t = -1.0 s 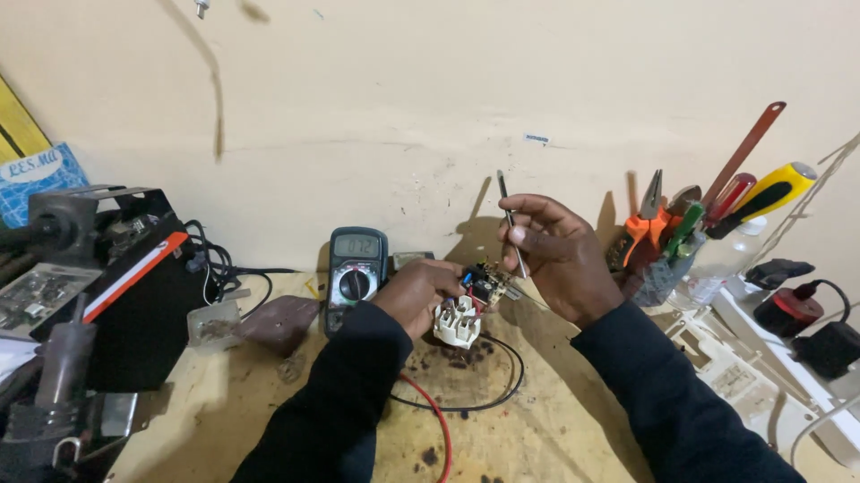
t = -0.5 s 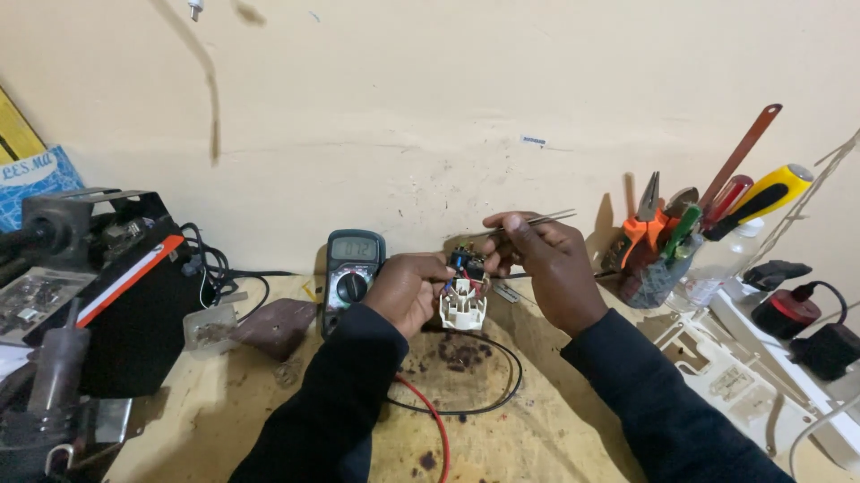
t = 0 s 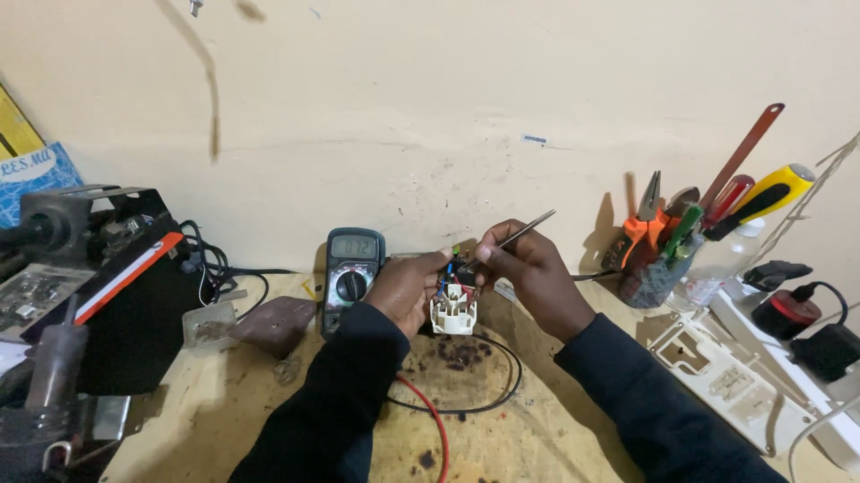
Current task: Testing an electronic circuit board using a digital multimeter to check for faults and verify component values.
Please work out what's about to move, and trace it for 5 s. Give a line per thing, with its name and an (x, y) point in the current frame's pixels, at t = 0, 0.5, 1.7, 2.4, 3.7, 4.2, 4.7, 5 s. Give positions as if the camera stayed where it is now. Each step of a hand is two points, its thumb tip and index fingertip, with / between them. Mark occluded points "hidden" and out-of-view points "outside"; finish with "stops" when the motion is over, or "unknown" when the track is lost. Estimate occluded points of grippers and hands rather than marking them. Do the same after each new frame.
small circuit board with white plastic socket: (457, 290) (452, 300) (453, 312) stops
metal tweezers: (511, 239) (500, 243) (487, 253) (494, 251) (498, 249) (492, 257) (499, 249) (497, 249)
left hand: (463, 245)/(454, 257) (467, 253)/(453, 265) (464, 272)/(439, 277) (461, 271)/(426, 273) (473, 263)/(454, 264) (467, 269)/(453, 275) (473, 266)/(453, 273) (464, 263)/(454, 267)
right hand: (480, 250)/(479, 250) (475, 254)/(468, 257) (461, 269)/(459, 276) (465, 268)/(463, 271) (469, 264)/(467, 268) (459, 274)/(459, 276) (469, 264)/(466, 269) (466, 267)/(466, 269)

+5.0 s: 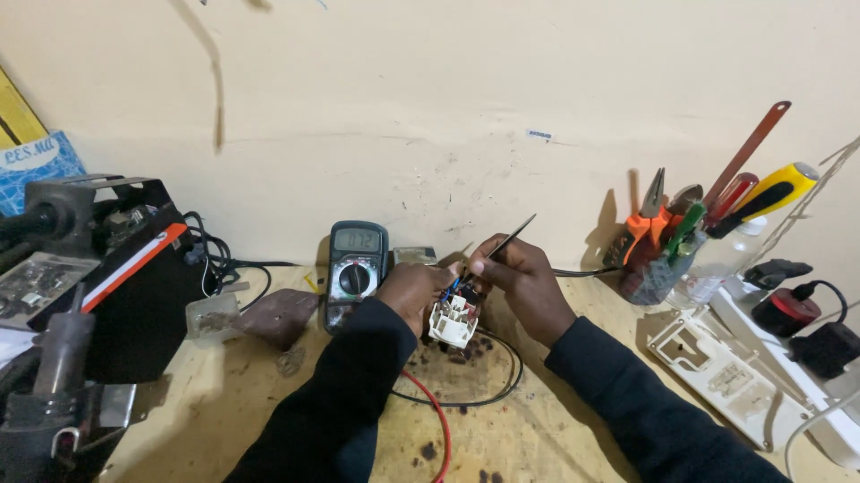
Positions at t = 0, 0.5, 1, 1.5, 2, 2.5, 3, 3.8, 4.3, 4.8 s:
small circuit board with white plastic socket: (457, 306) (457, 309) (464, 300) (459, 304) (465, 321) (474, 305) (447, 311) stops
metal tweezers: (501, 246) (496, 253) (521, 236) (525, 232) (552, 283) (545, 279) (537, 282) (528, 285) (525, 293) hidden
left hand: (468, 260)/(457, 263) (467, 265)/(461, 273) (462, 268)/(456, 268) (469, 265)/(454, 266) (483, 283)/(476, 290) (481, 283)/(475, 278) (368, 250)/(370, 243) (362, 276)/(348, 282) (360, 269)/(349, 279) (360, 266)/(348, 273)
right hand: (470, 264)/(469, 266) (463, 272)/(461, 271) (492, 247)/(489, 251) (493, 245)/(490, 246) (578, 298)/(571, 296) (569, 291)/(560, 291) (575, 292)/(562, 292) (539, 282)/(531, 277) (526, 272)/(520, 264) (524, 324)/(510, 312)

